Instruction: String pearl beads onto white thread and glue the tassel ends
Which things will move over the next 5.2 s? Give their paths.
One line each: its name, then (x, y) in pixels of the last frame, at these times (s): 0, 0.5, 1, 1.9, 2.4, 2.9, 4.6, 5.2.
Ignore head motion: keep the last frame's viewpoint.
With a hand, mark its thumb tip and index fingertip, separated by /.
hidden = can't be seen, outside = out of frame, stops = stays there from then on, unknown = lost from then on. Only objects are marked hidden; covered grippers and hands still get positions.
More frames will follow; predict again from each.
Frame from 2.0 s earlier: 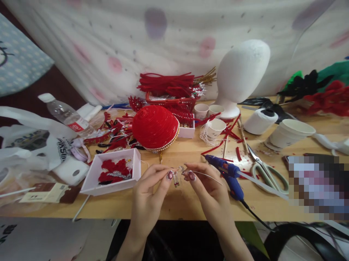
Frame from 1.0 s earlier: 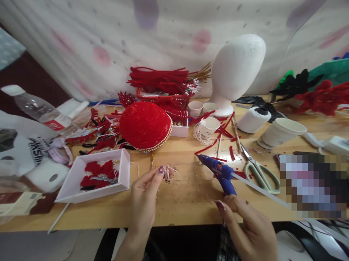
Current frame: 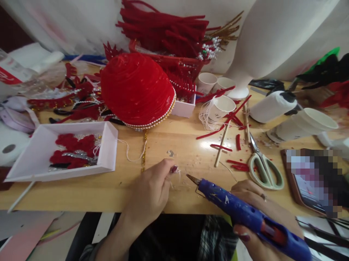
pearl bead tassel on white wire: (178, 171) (181, 175) (182, 176) (181, 177) (181, 184) (179, 183) (181, 188) (181, 187)
blue hot glue gun: (245, 215) (243, 218) (243, 216) (245, 213) (241, 199) hidden (238, 200) (235, 195)
left hand: (168, 170)/(178, 171) (167, 175)/(182, 176) (169, 176)/(184, 175) (169, 175)/(183, 176) (175, 177)/(181, 186) (174, 177)/(180, 185) (175, 179)/(180, 189) (175, 178)/(179, 188)
right hand: (231, 225)/(226, 207) (222, 220)/(225, 212) (221, 222)/(223, 209) (231, 221)/(222, 208) (246, 203)/(221, 212) unknown

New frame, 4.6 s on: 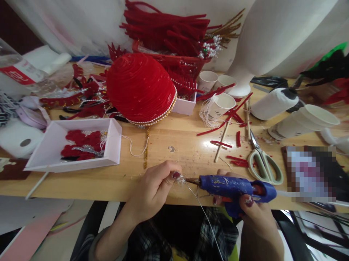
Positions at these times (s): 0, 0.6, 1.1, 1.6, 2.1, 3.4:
pearl bead tassel on white wire: (181, 179) (181, 178) (181, 177) (180, 178) (181, 178) (154, 155)
blue hot glue gun: (234, 190) (231, 186) (234, 188) (234, 186) (232, 186) (232, 167)
left hand: (175, 171)/(180, 180) (175, 170)/(179, 179) (175, 170)/(179, 180) (175, 170)/(180, 180) (175, 170)/(180, 180) (148, 150)/(153, 159)
right hand: (238, 193)/(218, 204) (233, 187)/(217, 199) (236, 191)/(220, 200) (236, 190)/(222, 205) (233, 187)/(217, 203) (258, 188)/(252, 185)

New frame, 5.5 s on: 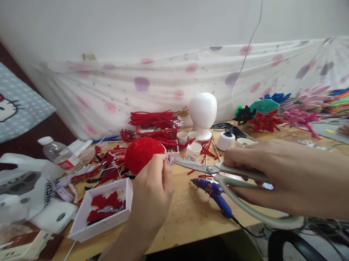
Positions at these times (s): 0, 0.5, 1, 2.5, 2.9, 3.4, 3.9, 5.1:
pearl bead tassel on white wire: (170, 158) (172, 160) (172, 159) (149, 154) (169, 156) (170, 164) hidden (165, 164)
scissors with pale green handles: (226, 176) (228, 178) (226, 177) (217, 175) stops
short white pearl strand: hidden hidden hidden hidden hidden (177, 156) (180, 202) (180, 202)
left hand: (164, 162)/(169, 167) (166, 163)/(171, 167) (167, 161)/(171, 168) (149, 153)/(150, 159) (169, 152)/(171, 160) (171, 160)/(171, 169) unknown
right hand: (223, 171)/(243, 162) (228, 179)/(237, 180) (228, 180)/(236, 179) (220, 172)/(223, 175) (179, 178)/(160, 156) (177, 152)/(177, 151) (183, 138)/(181, 135) (169, 163)/(165, 162)

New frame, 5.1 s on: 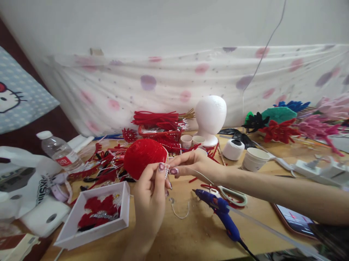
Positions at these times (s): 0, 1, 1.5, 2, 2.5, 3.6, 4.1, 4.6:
pearl bead tassel on white wire: (167, 173) (157, 174) (163, 179) (169, 183) (164, 205) (165, 202) stops
left hand: (163, 165)/(168, 175) (154, 164)/(159, 175) (159, 170)/(165, 178) (165, 173)/(170, 186) (158, 201)/(164, 213) (164, 199)/(167, 215) unknown
right hand: (171, 174)/(167, 171) (191, 140)/(190, 141) (191, 159)/(190, 152) unknown

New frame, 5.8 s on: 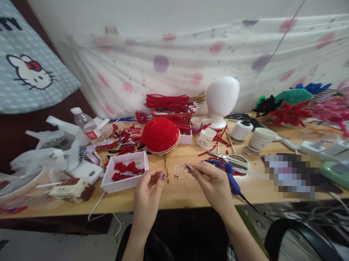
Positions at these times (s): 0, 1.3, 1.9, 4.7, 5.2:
pearl bead tassel on white wire: (176, 173) (179, 173) (185, 167) hidden hidden
looped white pearl strand: hidden hidden hidden (203, 129) (216, 118)
left hand: (164, 174)/(162, 173) (164, 174)/(171, 171) (176, 158)/(179, 157) unknown
right hand: (189, 167)/(185, 170) (197, 174)/(189, 173) (197, 176)/(189, 174) (209, 128)/(211, 134) (213, 110)/(215, 117)

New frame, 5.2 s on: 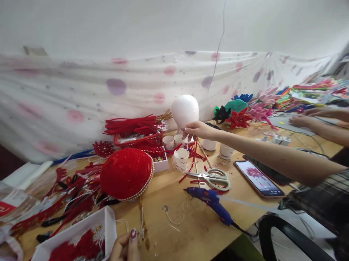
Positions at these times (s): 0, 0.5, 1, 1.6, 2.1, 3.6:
pearl bead tassel on white wire: hidden hidden (158, 235) (180, 258) (162, 239) (153, 239)
looped white pearl strand: (185, 138) (190, 131) (194, 143) (168, 232) (166, 238) (144, 245)
right hand: (180, 130)/(184, 137) (183, 123)/(190, 130) (183, 122)/(192, 147) (140, 252)/(173, 249) (154, 240)/(175, 235) (143, 234)/(146, 239)

